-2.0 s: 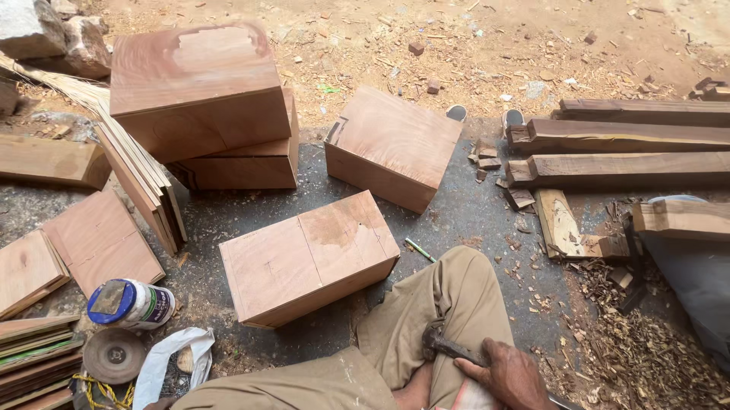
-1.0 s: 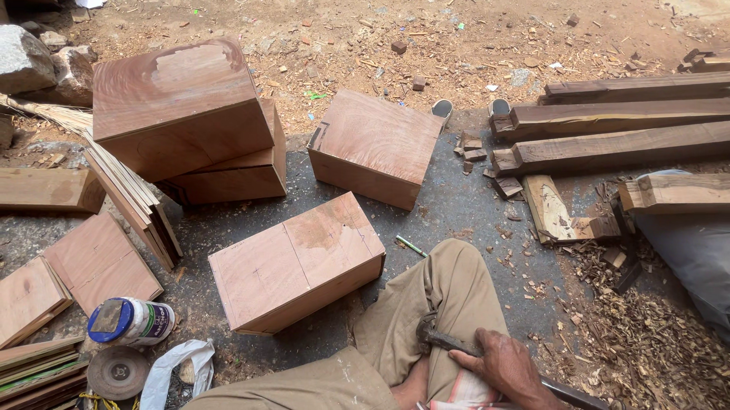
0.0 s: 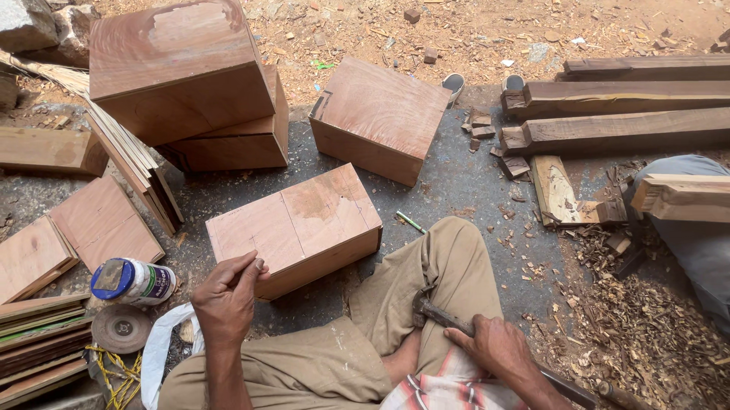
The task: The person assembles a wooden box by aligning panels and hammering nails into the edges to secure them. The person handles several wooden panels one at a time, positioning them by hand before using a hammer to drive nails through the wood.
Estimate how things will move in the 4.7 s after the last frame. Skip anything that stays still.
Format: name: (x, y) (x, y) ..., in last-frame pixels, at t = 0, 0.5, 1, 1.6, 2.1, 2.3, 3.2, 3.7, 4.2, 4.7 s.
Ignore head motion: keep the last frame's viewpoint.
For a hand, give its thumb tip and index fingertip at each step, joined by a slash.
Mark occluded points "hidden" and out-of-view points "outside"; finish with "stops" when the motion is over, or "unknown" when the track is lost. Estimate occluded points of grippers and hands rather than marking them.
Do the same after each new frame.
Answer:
claw hammer: (470, 333) (448, 343) (396, 283) (374, 272) (362, 279) (399, 190) (351, 254) (422, 268) (460, 332) (470, 335)
small metal nail: (263, 269) (272, 267) (313, 261) (315, 264) hidden hidden hidden hidden hidden hidden
left hand: (253, 263)/(252, 252) (281, 261)/(280, 252) (309, 265)/(305, 249) (311, 267)/(306, 252) (289, 269)/(284, 241) (286, 274)/(282, 244) (279, 279)/(275, 251) (232, 296)/(236, 284) (227, 375)/(224, 370) (164, 381)/(156, 383)
right hand: (447, 334)/(479, 339) (444, 352)/(479, 362) (396, 295)/(414, 301) (372, 277)/(372, 258) (357, 278)/(364, 265) (385, 255)/(389, 242) (352, 276)/(360, 262) (424, 279)/(429, 277) (452, 339)/(465, 323) (458, 335)/(473, 321)

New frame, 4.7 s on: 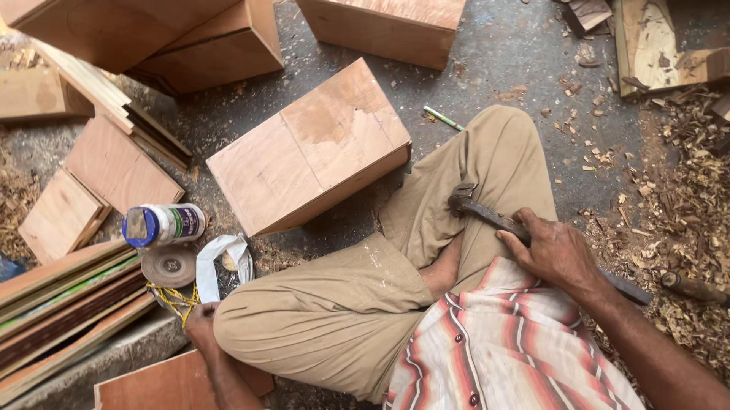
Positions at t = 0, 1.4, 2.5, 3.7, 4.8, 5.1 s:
claw hammer: (516, 232) (522, 234) (416, 213) (392, 203) (378, 217) (384, 209)
left hand: (220, 300)/(214, 301) (210, 298)/(210, 294) (298, 213)/(291, 200) (296, 210)/(289, 183) (288, 220)/(267, 135) (292, 221)/(264, 135)
right hand: (502, 235)/(519, 217) (504, 241)/(523, 222) (420, 234)/(453, 239) (400, 221)/(402, 208) (378, 227)/(367, 214) (383, 222)/(376, 198)

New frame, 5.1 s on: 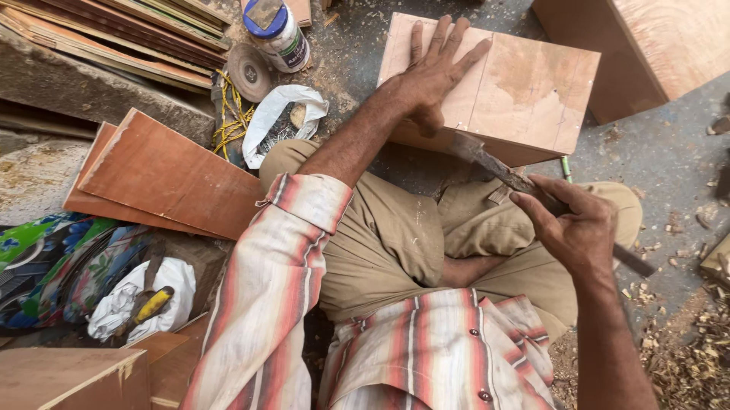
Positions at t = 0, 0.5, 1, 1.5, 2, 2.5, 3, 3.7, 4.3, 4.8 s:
claw hammer: (528, 190) (663, 252) (671, 229) (637, 229) (481, 192) (508, 160) (551, 159) (533, 145) (593, 230) (595, 286)
left hand: (421, 128)/(484, 39) (416, 127)/(485, 39) (420, 120)/(486, 32) (418, 127)/(485, 41) (418, 131)/(487, 38) (418, 121)/(487, 34) (415, 122)/(484, 33) (417, 116)/(489, 30) (425, 123)/(494, 44) (427, 137)/(476, 65)
right hand: (515, 199)/(531, 177) (574, 174)/(597, 161) (689, 147)/(694, 141) (699, 141)/(668, 162) (491, 198)/(490, 205) (523, 159)/(515, 170) (535, 168)/(549, 163) (526, 160)/(546, 149) (582, 244)/(578, 247) (607, 247)/(631, 239)

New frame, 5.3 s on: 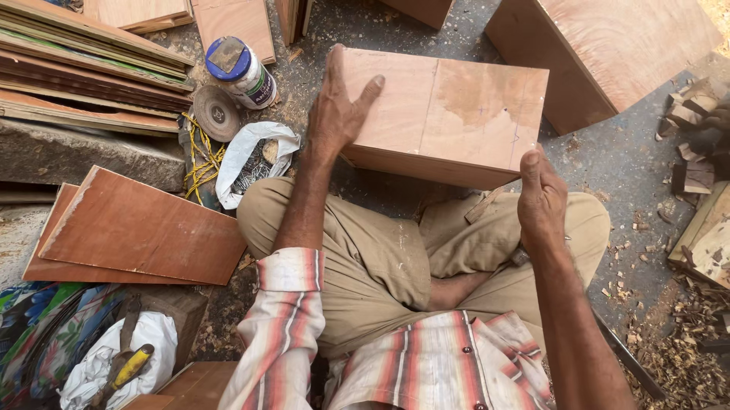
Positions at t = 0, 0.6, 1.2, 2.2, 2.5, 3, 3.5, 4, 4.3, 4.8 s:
claw hammer: (582, 305) (582, 305) (582, 305) (615, 310) (615, 313) (607, 308) (558, 290) (515, 231) (502, 163) (478, 167)
narrow plywood box: (439, 117) (443, 86) (427, 100) (443, 94) stops
small metal nail: hidden hidden hidden hidden hidden hidden (390, 121) (427, 124) stops
left hand: (379, 83)/(332, 43) (332, 89)/(341, 115) (307, 87)/(323, 104) (272, 160)/(270, 151) (279, 177)/(272, 172) (249, 152)/(243, 142) (388, 115)/(393, 107) (421, 125)/(424, 108) stops
right hand: (531, 154)/(515, 144) (537, 134)/(517, 124) (418, 154)/(439, 106) (574, 269)/(593, 263) (569, 267)/(587, 272) (559, 285)/(589, 281) (541, 286)/(571, 308) (518, 243)/(521, 265) (502, 173)/(516, 159) (482, 173)/(500, 162)

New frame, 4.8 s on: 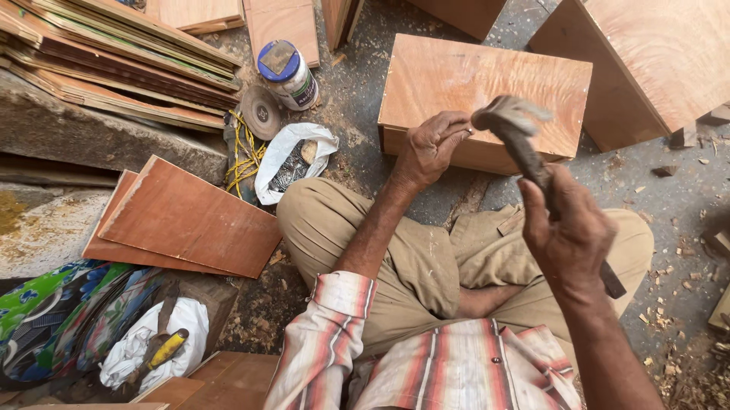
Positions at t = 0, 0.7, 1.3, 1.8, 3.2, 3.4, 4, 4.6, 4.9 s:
claw hammer: (538, 177) (531, 186) (516, 228) (468, 200) (500, 201) (500, 219) (528, 183) (543, 173) (537, 182)
left hand: (465, 133)/(467, 118) (450, 137)/(459, 116) (413, 135)/(444, 39) (399, 141)/(450, 50) (400, 132)/(451, 50) (402, 133)/(451, 48) (401, 137)/(456, 54) (405, 134)/(460, 53) (410, 131)/(465, 48)
right hand: (526, 184)/(546, 174) (527, 176)/(543, 174) (514, 224)/(525, 219) (454, 203)/(458, 183) (481, 204)/(495, 186) (486, 220)/(499, 205) (524, 184)/(545, 160) (536, 170)/(554, 154) (539, 182)/(561, 165)

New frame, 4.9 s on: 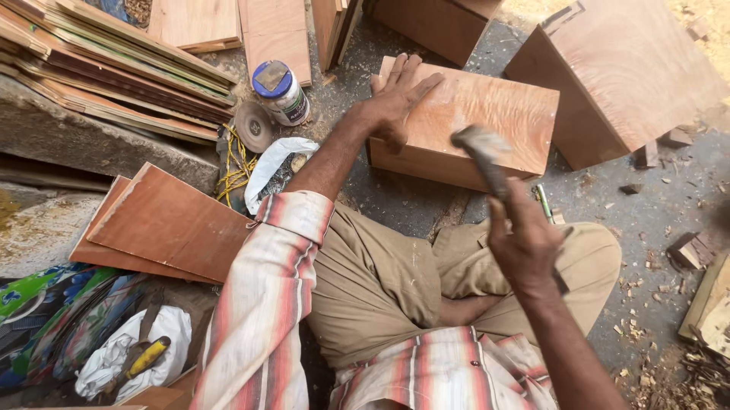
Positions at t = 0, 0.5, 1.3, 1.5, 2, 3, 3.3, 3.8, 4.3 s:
claw hammer: (502, 191) (535, 319) (485, 323) stops
narrow plywood box: (463, 123) (463, 123) (437, 120) (446, 113) (439, 123) (454, 135) (451, 137) (462, 146) (457, 140)
left hand: (391, 148)/(440, 73) (391, 146)/(434, 72) (327, 123)/(326, 133) (356, 126)/(361, 132) (358, 116)/(359, 132) (381, 153)/(358, 128) (394, 164)/(380, 127) (404, 157)/(398, 130) (259, 197)/(261, 191)
right hand: (509, 194)/(527, 179) (525, 318)/(541, 309) (484, 116)/(519, 98) (491, 116)/(520, 93) (508, 105)/(532, 90) (546, 132)/(556, 131) (516, 175)/(508, 175) (518, 190)/(531, 166) (464, 184)/(471, 174)

